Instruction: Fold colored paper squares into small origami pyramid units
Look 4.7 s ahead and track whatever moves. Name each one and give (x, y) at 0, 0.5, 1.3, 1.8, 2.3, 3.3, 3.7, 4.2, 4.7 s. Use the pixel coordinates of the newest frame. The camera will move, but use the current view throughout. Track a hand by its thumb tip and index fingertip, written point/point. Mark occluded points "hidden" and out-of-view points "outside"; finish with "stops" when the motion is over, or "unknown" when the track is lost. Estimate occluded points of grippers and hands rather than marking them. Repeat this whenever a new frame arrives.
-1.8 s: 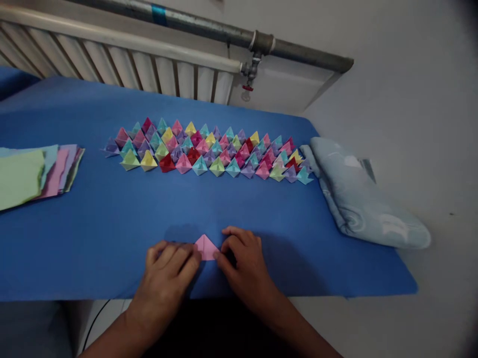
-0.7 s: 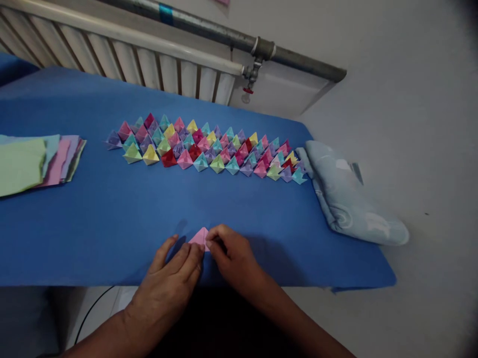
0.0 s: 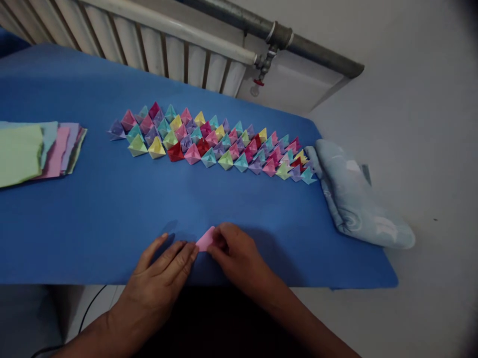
pink folded origami paper: (207, 240) (211, 239) (213, 240) (217, 242) (218, 242) (213, 207) (207, 196) (205, 196) (204, 197)
left hand: (178, 271)/(199, 254) (189, 266)/(217, 248) (197, 266)/(218, 253) (214, 250)/(213, 250) (216, 245)/(214, 246) (203, 220)/(212, 206) (195, 202)/(201, 203) (197, 201)/(203, 197) (193, 198)/(203, 191)
right hand: (215, 244)/(216, 246) (221, 246)/(217, 241) (231, 243)/(223, 241) (240, 245)/(232, 240) (251, 246)/(247, 242) (211, 214)/(207, 208) (207, 199)/(204, 202) (209, 200)/(205, 204) (207, 201)/(200, 200)

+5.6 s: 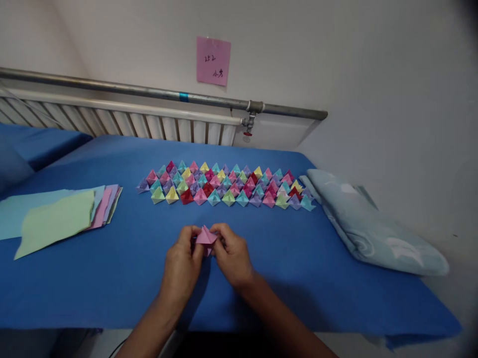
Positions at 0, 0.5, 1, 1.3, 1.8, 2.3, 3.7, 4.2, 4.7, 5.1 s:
pink folded origami paper: (206, 239) (203, 242) (201, 245) (200, 246) (199, 249) (196, 256) (197, 285) (203, 271) (202, 266) (206, 278)
left hand: (202, 238)/(203, 233) (199, 239)/(201, 233) (194, 244)/(198, 235) (193, 245)/(197, 238) (196, 249)/(195, 245) (199, 259)/(199, 266) (201, 283)/(205, 298) (200, 281)/(198, 294) (198, 278)/(187, 297) (185, 271)/(186, 277)
right hand: (214, 237)/(206, 232) (211, 241)/(201, 239) (212, 243)/(202, 243) (211, 244)/(200, 244) (206, 256)/(200, 252) (201, 265)/(202, 246) (199, 269)/(195, 281) (207, 252)/(206, 263) (207, 249)/(208, 258) (206, 258)/(207, 268)

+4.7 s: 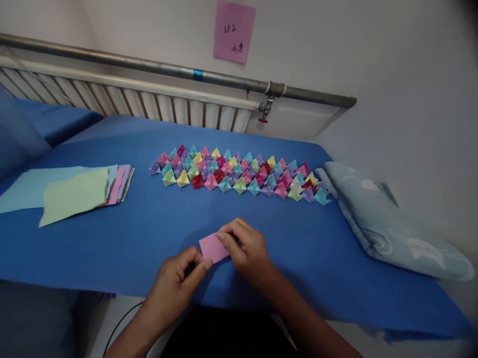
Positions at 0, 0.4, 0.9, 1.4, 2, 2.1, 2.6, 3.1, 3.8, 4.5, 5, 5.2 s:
pink folded origami paper: (214, 248) (216, 259) stops
left hand: (210, 258)/(198, 275) (197, 251)/(197, 257) (216, 261)/(222, 261) (210, 269)/(220, 264) (212, 273)/(217, 269) (212, 274)/(218, 267) (211, 271)/(216, 263) (207, 267)/(217, 262) (208, 265)/(214, 264) (211, 260)/(219, 255) (213, 253)/(215, 255) (212, 253)/(211, 254)
right hand: (220, 232)/(220, 241) (217, 241)/(217, 250) (217, 246)/(214, 241) (225, 249)/(221, 248) (227, 274)/(222, 266) (225, 274)/(221, 263) (225, 273)/(220, 262) (228, 266)/(220, 262) (227, 261)/(224, 265) (230, 259)/(227, 263) (229, 259)/(221, 258) (229, 259)/(221, 258)

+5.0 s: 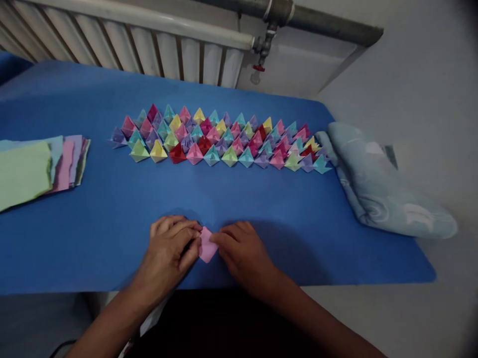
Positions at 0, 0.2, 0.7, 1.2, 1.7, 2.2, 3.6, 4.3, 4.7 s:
pink folded origami paper: (207, 245) (206, 244) (207, 245) (206, 244) (205, 244) (211, 247) (217, 246) stops
left hand: (199, 238)/(202, 239) (199, 238)/(198, 238) (196, 249)/(210, 240) (191, 257)/(209, 242) (175, 265)/(199, 244) (205, 238)/(213, 234) (210, 250)/(214, 248) (205, 260)/(219, 250) (204, 258)/(220, 245)
right hand: (218, 242)/(210, 241) (218, 242)/(209, 241) (216, 240)/(211, 243) (212, 239)/(210, 243) (219, 237)/(216, 241) (222, 236)/(221, 235) (226, 247)/(222, 248) (229, 255)/(218, 249) (231, 249)/(222, 246)

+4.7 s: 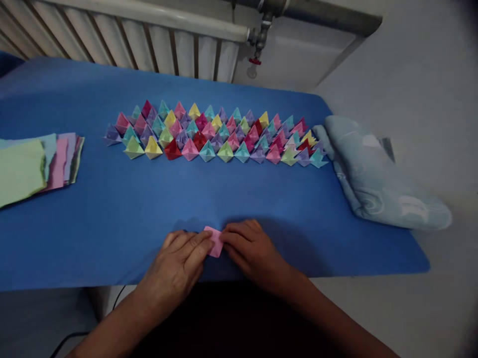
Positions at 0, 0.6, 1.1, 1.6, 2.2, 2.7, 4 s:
left hand: (200, 252)/(215, 239) (207, 248)/(220, 236) (202, 240)/(206, 238) (204, 234)/(203, 241) (205, 232)/(202, 240) (205, 234)/(199, 239) (199, 249)/(216, 237)
right hand: (227, 243)/(218, 240) (227, 236)/(222, 238) (223, 232)/(221, 238) stops

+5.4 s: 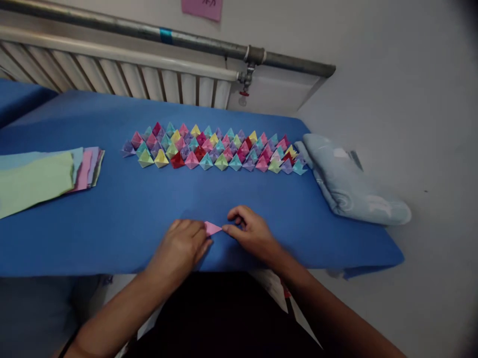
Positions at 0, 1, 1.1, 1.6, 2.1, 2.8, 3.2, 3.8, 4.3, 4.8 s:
pink folded origami paper: (211, 229) (211, 215) (212, 214) (213, 211) (211, 213) (214, 215) (220, 226) (223, 217) (217, 215) (215, 217)
left hand: (208, 238)/(208, 235) (206, 221)/(211, 217) (207, 220)/(210, 217) (208, 213)/(209, 210) (212, 213)/(211, 210) (221, 219)/(211, 206) (223, 231)/(220, 213) (218, 223)/(219, 222) (219, 221)/(213, 225) (216, 222)/(201, 226)
right hand: (225, 226)/(227, 221) (209, 219)/(211, 214) (209, 217)/(209, 213) (214, 212)/(211, 206) (221, 214)/(211, 209) (229, 222)/(216, 215) (219, 219)/(217, 223) (224, 207)/(224, 217) (219, 221)/(221, 231) (218, 222)/(224, 234)

